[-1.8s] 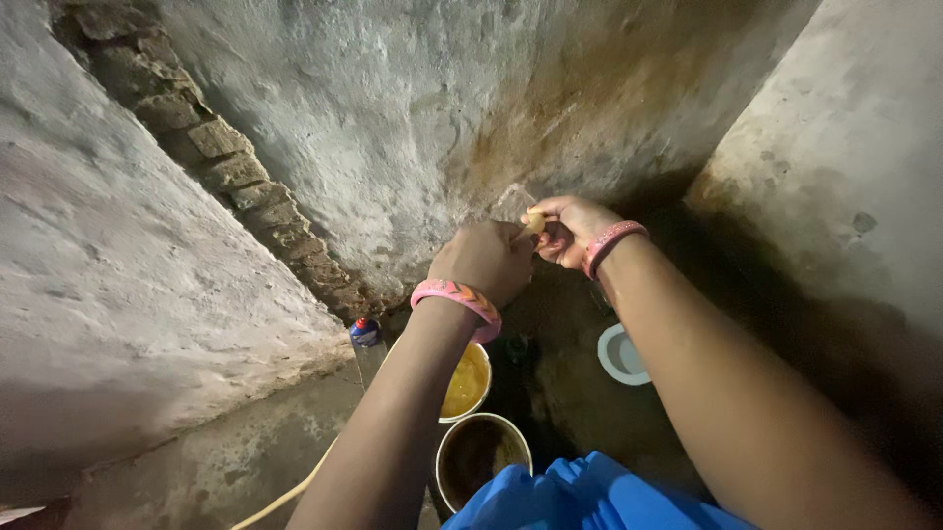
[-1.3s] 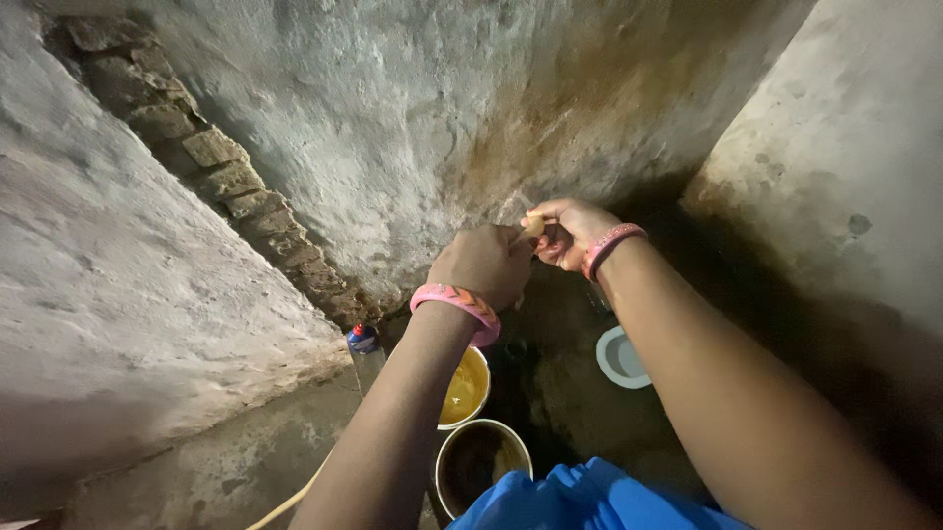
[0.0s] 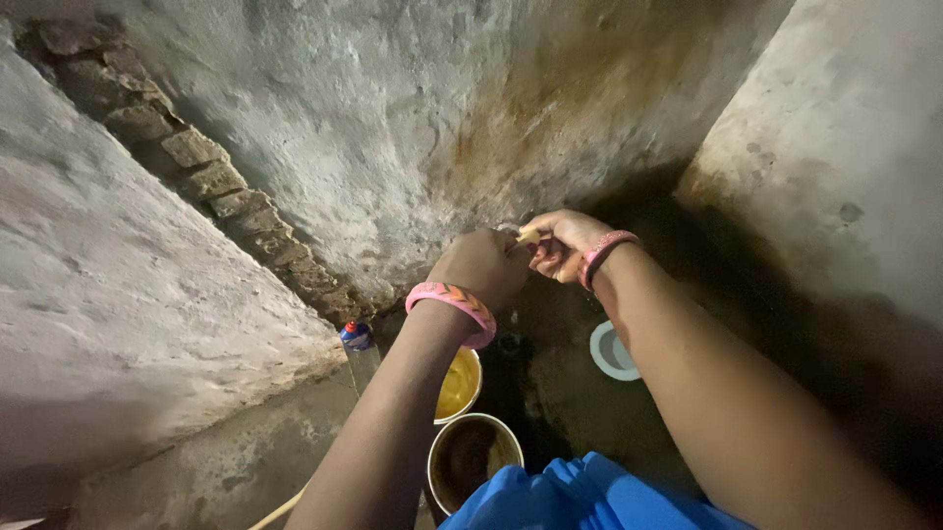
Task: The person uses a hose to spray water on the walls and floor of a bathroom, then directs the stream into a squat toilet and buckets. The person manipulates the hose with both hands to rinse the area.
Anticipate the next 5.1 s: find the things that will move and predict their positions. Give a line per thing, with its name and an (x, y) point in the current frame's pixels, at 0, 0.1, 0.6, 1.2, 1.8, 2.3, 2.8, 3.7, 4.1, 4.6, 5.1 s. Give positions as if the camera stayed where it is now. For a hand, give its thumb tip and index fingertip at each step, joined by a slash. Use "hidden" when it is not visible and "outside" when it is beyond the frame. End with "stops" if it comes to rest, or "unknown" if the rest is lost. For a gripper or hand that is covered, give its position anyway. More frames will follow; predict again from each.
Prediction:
yellow water hose: (528, 236) (531, 236) (544, 237) (587, 242) (586, 230) (610, 216) (634, 218) (665, 225) (641, 234) (627, 237) (630, 239)
left hand: (525, 246)/(520, 252) (528, 249)/(523, 254) (538, 252)/(536, 257) (584, 253)/(579, 261) (583, 248)/(575, 254) (602, 231)/(597, 234) (626, 233)/(618, 242) (653, 241)/(637, 254) (621, 248)/(613, 250) (611, 251)/(607, 250) (611, 256)/(612, 249)
right hand: (526, 228)/(536, 233) (530, 228)/(539, 234) (542, 225)/(554, 231) (584, 222)/(589, 233) (590, 205)/(599, 213) (614, 194)/(618, 205) (643, 194)/(651, 202) (683, 202)/(686, 209) (661, 209)/(657, 224) (647, 211)/(644, 217) (653, 213)/(647, 219)

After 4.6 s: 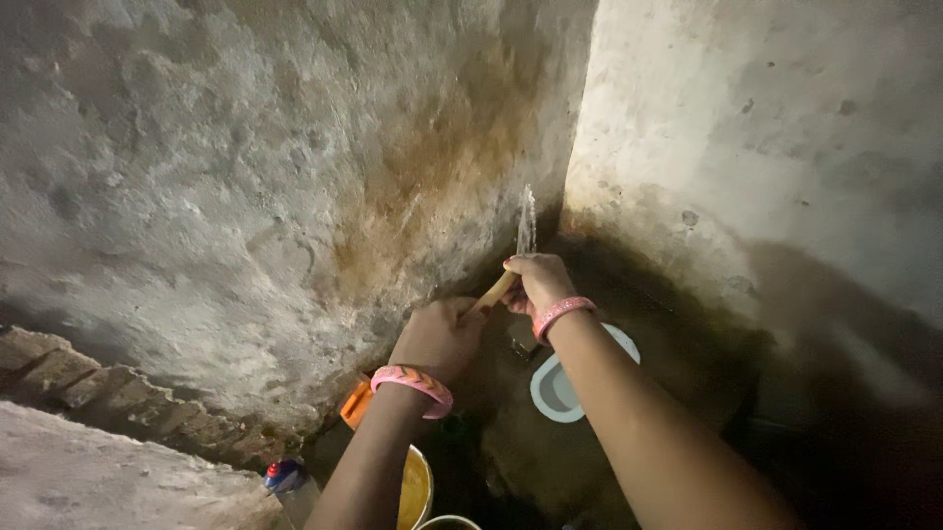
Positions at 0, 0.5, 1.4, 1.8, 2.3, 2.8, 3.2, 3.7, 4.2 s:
right hand: (508, 262)/(509, 268) (514, 262)/(512, 268) (514, 246)/(513, 258) (515, 247)/(513, 258) (519, 250)/(516, 265) (520, 250)/(516, 267) (523, 251)/(520, 259) (525, 255)/(522, 262) (534, 251)/(528, 260)

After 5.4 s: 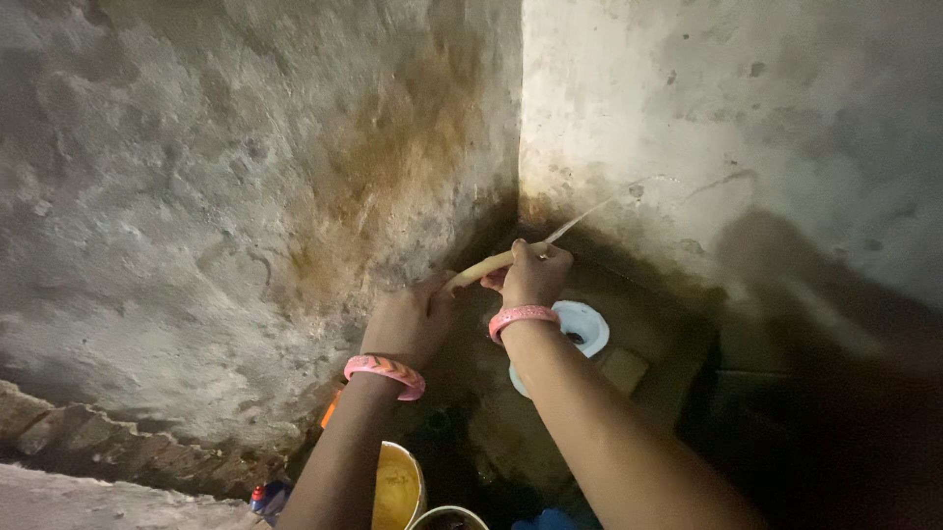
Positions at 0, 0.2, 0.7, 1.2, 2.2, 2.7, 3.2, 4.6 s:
yellow water hose: (482, 268) (484, 269) (487, 267) (488, 265) (489, 270) (478, 279) (467, 277) (435, 248)
left hand: (444, 295)/(453, 273) (446, 294)/(456, 273) (457, 285)/(462, 268) (455, 288)/(463, 267) (452, 285)/(458, 266) (448, 285)/(451, 272) (437, 282)/(442, 273) (407, 263)/(402, 256)
right hand: (519, 238)/(533, 247) (523, 239)/(536, 248) (526, 241)/(521, 249) (530, 237)/(539, 244) (532, 256)/(526, 261) (518, 268)/(511, 274) (504, 270)/(498, 273) (465, 229)/(460, 234)

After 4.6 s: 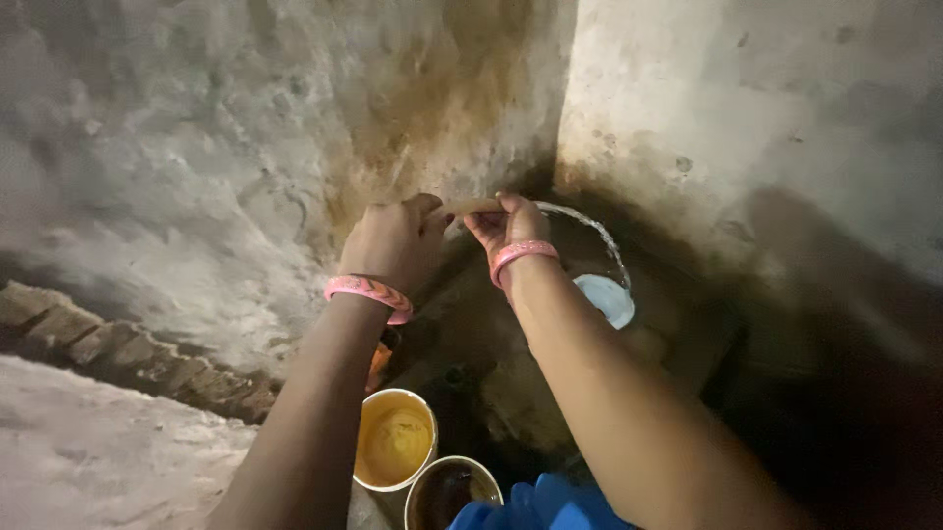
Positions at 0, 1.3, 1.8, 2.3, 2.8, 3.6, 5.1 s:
yellow water hose: (471, 206) (343, 300) (353, 346) (371, 378) (385, 431) (370, 402) (357, 387)
left hand: (444, 214)/(438, 208) (340, 320)/(329, 311) (363, 365)/(350, 364) (387, 400)/(345, 378) (386, 472)/(382, 475) (346, 438)/(354, 466) (321, 421)/(321, 443)
right hand: (503, 192)/(497, 196) (355, 264)/(357, 270) (341, 318)/(344, 326) (350, 362)/(349, 372) (333, 356)/(340, 359) (334, 333)/(338, 341) (332, 313)/(336, 323)

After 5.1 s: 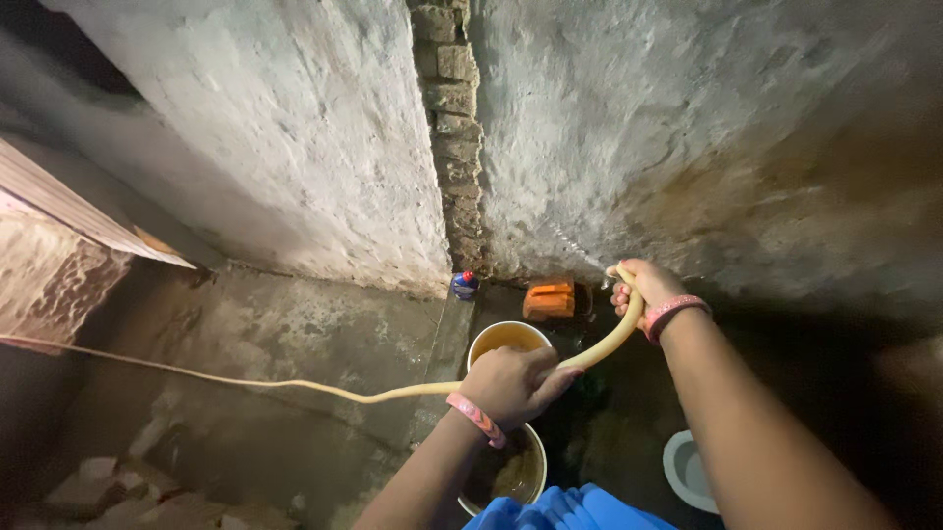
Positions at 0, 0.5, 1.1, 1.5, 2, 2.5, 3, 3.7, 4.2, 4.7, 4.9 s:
yellow water hose: (592, 355) (583, 358) (576, 367) (575, 380) (571, 377) (558, 330) (544, 355) (510, 364) (537, 341) (617, 332) (649, 332)
left hand: (572, 376)/(545, 379) (564, 385)/(540, 393) (559, 394)/(535, 406) (556, 405)/(527, 420) (553, 405)/(526, 419) (540, 357)/(511, 378) (524, 388)/(511, 387) (480, 395)/(464, 416) (514, 375)/(503, 377) (604, 360)/(570, 372) (644, 360)/(606, 362)
right hand: (621, 263)/(614, 273) (606, 266)/(600, 279) (596, 294)/(595, 302) (597, 323)/(597, 333) (587, 313)/(588, 322) (578, 258)/(577, 272) (552, 305)/(555, 311) (518, 333)/(522, 338) (548, 290)/(547, 300) (642, 274)/(639, 283) (683, 281)/(678, 293)

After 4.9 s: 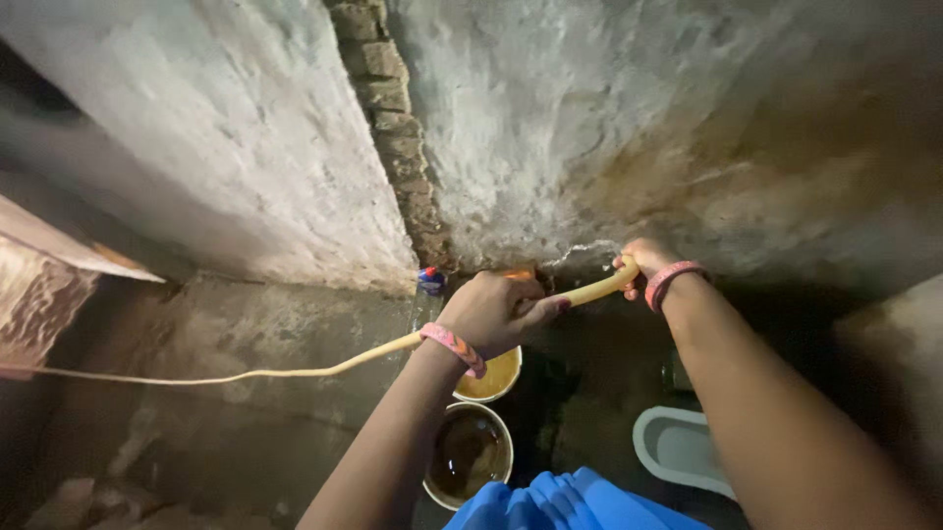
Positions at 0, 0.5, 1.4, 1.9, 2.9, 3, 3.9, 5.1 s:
yellow water hose: (586, 293) (630, 308) (586, 291) (586, 292) (584, 301) (580, 302) (606, 284) (569, 279)
left hand: (562, 304)/(536, 314) (605, 317)/(595, 309) (572, 309)/(552, 315) (573, 304)/(549, 313) (559, 310)/(536, 319) (556, 307)/(533, 317) (587, 293)/(560, 305) (544, 289)/(516, 303)
right hand: (624, 249)/(620, 261) (681, 273)/(676, 281) (621, 244)/(619, 255) (618, 246)/(614, 255) (621, 250)/(616, 261) (620, 247)/(616, 257) (644, 232)/(640, 240) (613, 225)/(608, 232)

